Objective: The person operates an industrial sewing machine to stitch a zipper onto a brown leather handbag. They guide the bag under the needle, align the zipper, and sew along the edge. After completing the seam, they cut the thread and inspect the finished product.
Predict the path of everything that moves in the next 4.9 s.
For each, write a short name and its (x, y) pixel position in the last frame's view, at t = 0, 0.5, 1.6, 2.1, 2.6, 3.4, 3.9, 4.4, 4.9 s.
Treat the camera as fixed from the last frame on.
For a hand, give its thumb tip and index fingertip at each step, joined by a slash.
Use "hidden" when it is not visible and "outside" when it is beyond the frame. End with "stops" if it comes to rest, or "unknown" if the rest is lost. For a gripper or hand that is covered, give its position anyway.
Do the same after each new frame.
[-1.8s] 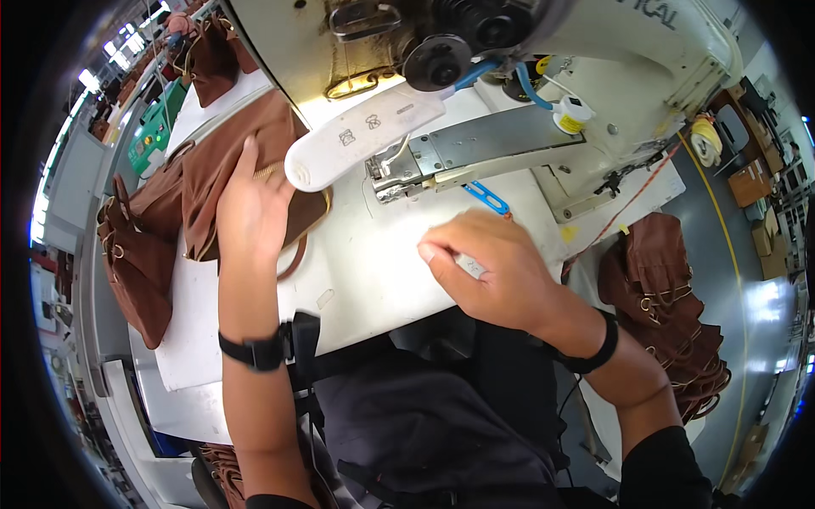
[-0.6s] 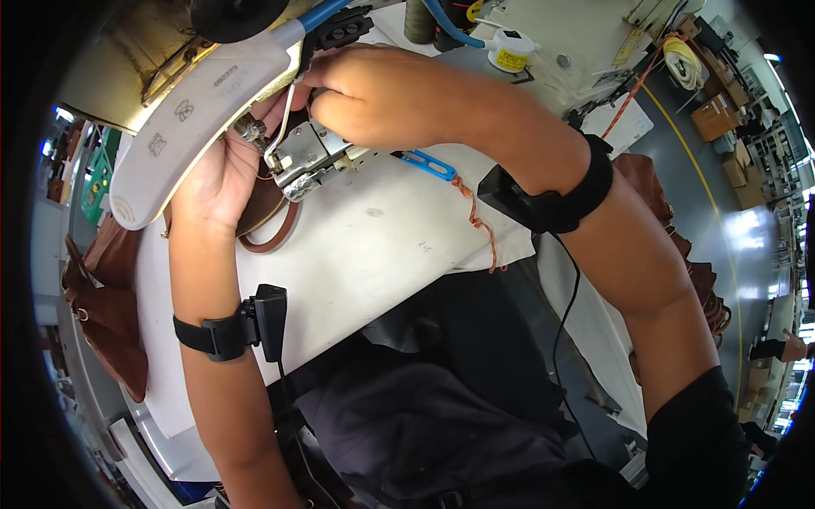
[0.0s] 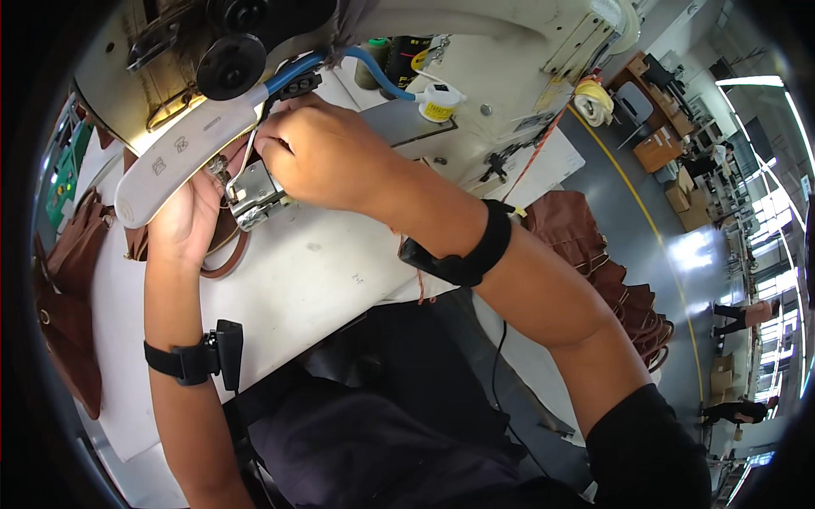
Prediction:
brown leather handbag with gold zipper: (219, 223) (148, 236) (149, 253) (139, 231) (143, 229) (155, 250) (151, 246) (146, 253) (153, 220)
left hand: (183, 132)/(208, 111) (178, 156)/(196, 134) (178, 186)/(208, 158) (191, 218)/(211, 190) (201, 221)/(221, 198) (193, 195)/(220, 164) (206, 182)/(221, 167) (202, 180)/(203, 163) (216, 184)/(231, 158)
right hand: (271, 145)/(272, 148) (260, 144)/(265, 142) (263, 158)/(277, 152) (276, 170)/(300, 166) (269, 179)/(288, 179) (242, 154)/(257, 154) (252, 146)/(269, 146) (257, 142)/(267, 141) (267, 145)/(281, 146)

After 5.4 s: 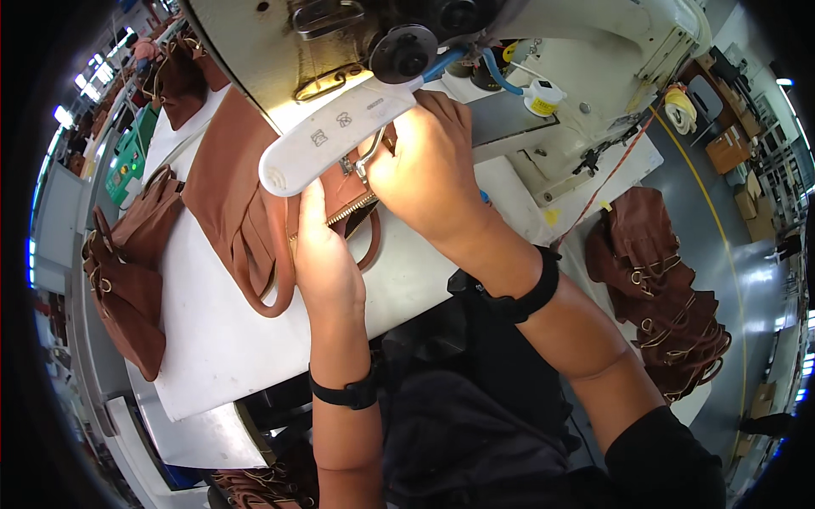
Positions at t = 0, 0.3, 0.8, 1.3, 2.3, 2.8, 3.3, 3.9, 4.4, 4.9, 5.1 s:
brown leather handbag with gold zipper: (248, 204) (246, 203) (241, 194) (259, 204) (247, 201) (263, 206) (245, 181) (239, 186) (279, 207) (277, 156) (254, 177)
left hand: (304, 174)/(307, 152) (314, 178)/(305, 157) (323, 181)/(312, 159) (346, 254)/(336, 255) (358, 226)/(339, 189) (323, 224)/(352, 188) (317, 227)/(353, 189) (316, 226)/(350, 190) (325, 225)/(350, 192) (361, 203)/(379, 171) (344, 225)/(354, 192)
right hand: (371, 133)/(381, 122) (375, 145)/(382, 129) (384, 149)/(397, 115) (386, 142)/(387, 125) (381, 142)/(386, 124) (437, 149)/(437, 111) outside outside outside (722, 136)/(711, 120) (431, 153)/(434, 138)

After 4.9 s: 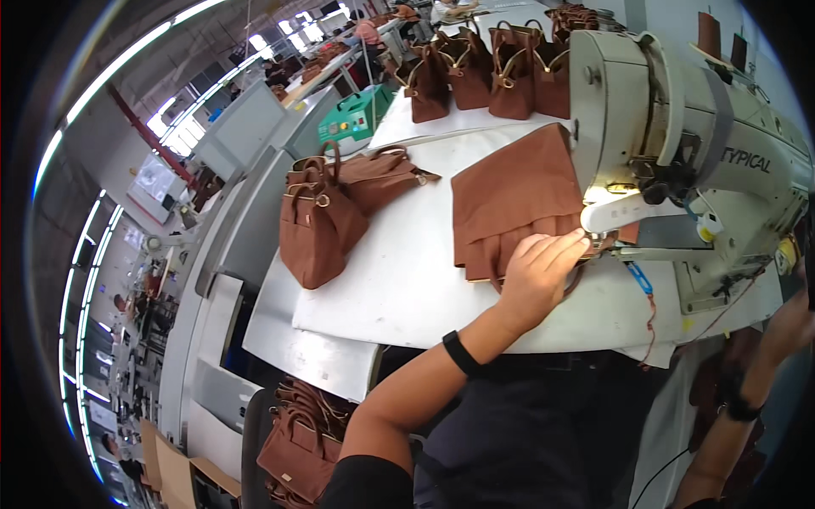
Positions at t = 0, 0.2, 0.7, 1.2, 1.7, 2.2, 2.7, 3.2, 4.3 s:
brown leather handbag with gold zipper: (522, 204) (500, 209) (501, 209) (500, 215) (497, 222) (524, 233) (508, 239) (497, 218) (496, 208)
left hand: (564, 258)/(585, 242) (547, 268)/(565, 249) (553, 271)/(567, 249) (538, 265)/(558, 248) (536, 264)/(563, 245) (530, 264)/(557, 242) (534, 267)/(565, 252) (535, 268)/(563, 252) (547, 255)/(559, 249)
right hand: (803, 268)/(800, 255) (619, 242)/(623, 233) (611, 237)/(623, 214) (587, 229)/(598, 240) (619, 251)/(622, 241) (580, 252)/(565, 257) (575, 256)/(570, 262) (575, 259)/(566, 264) (577, 245)/(574, 267)

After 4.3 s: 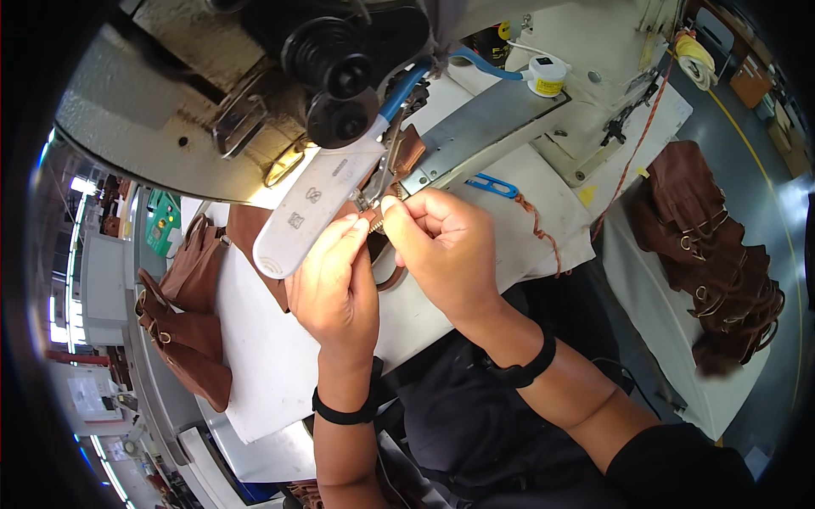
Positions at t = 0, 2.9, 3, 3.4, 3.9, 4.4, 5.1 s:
brown leather handbag with gold zipper: (255, 242) (336, 322) (348, 331) (394, 349) (386, 356) (387, 352) (373, 353)
left hand: (358, 241)/(363, 228) (336, 220)/(328, 207) (338, 223)/(329, 209) (344, 221)/(349, 222) (347, 221)/(352, 206) (339, 224)/(349, 222) (366, 241)/(349, 209)
right hand: (385, 204)/(400, 234) (379, 174)/(384, 188) (379, 174)/(385, 188) (380, 182)/(381, 187) (440, 282)/(417, 274) (433, 295)/(396, 289) (431, 306)/(438, 322)

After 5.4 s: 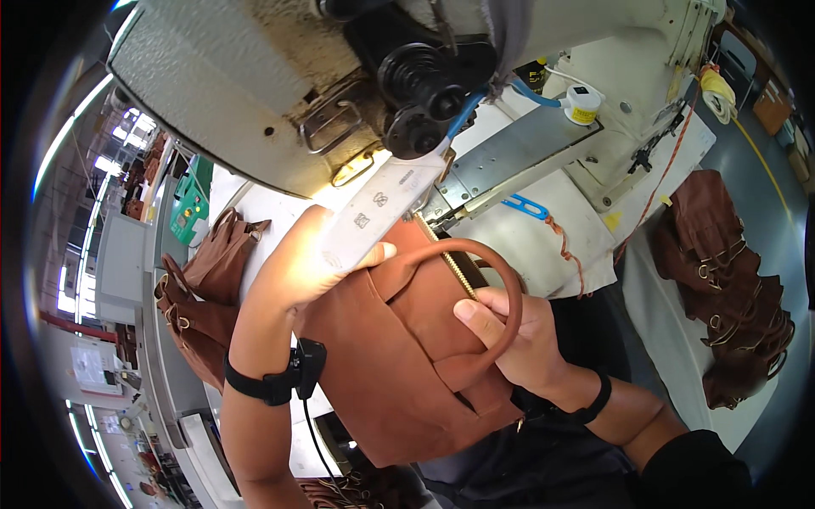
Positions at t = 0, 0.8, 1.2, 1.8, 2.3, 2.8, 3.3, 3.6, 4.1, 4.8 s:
brown leather handbag with gold zipper: (401, 350) (399, 331) (398, 352) (394, 341) (397, 327) (406, 346) (397, 310) (389, 308) (366, 304) (350, 294)
left hand: (395, 247)/(388, 209) (478, 431)/(470, 392) (483, 377)/(483, 372) (474, 375)/(483, 376) (496, 376)/(506, 352) (336, 389)/(316, 364) (508, 399)/(452, 328) (504, 394)/(443, 325) (494, 365)/(434, 293) (471, 337)/(420, 269)
right hand: (457, 308)/(461, 323) (489, 336)/(498, 353) (492, 342)/(488, 366) (479, 357)/(493, 373) (475, 359)/(496, 374) (475, 366)/(497, 378) (483, 370)/(506, 385) (481, 374)/(508, 385) (473, 340)/(494, 358) (456, 314)/(477, 334)

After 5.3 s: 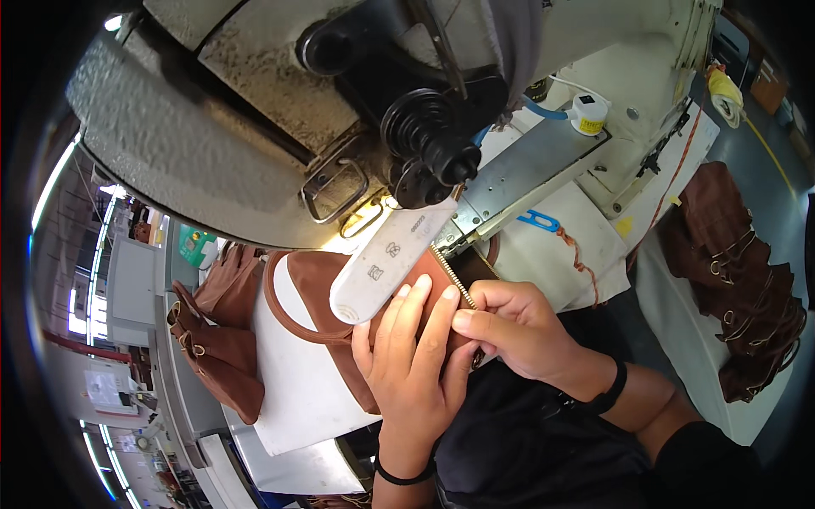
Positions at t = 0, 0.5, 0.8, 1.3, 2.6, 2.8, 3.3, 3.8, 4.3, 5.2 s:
brown leather handbag with gold zipper: (350, 324) (334, 288) (324, 283) (334, 285) (320, 280) (316, 285) (314, 284) (311, 288) (318, 304) (316, 316)
left hand: (468, 338)/(444, 289) (439, 304)/(421, 266) (426, 285)/(407, 253) (430, 285)/(411, 264) (415, 266)/(410, 252) (414, 266)/(410, 253) (407, 261)/(405, 248) (403, 257)/(402, 242) stops
right hand: (461, 316)/(479, 334) (437, 275)/(452, 302) (430, 256)/(439, 288) (452, 252)/(450, 280) (446, 222)/(439, 227) (441, 224)/(432, 232) (439, 223)/(434, 237) (432, 226)/(426, 231) (428, 220)/(425, 229) (428, 221)/(443, 251)

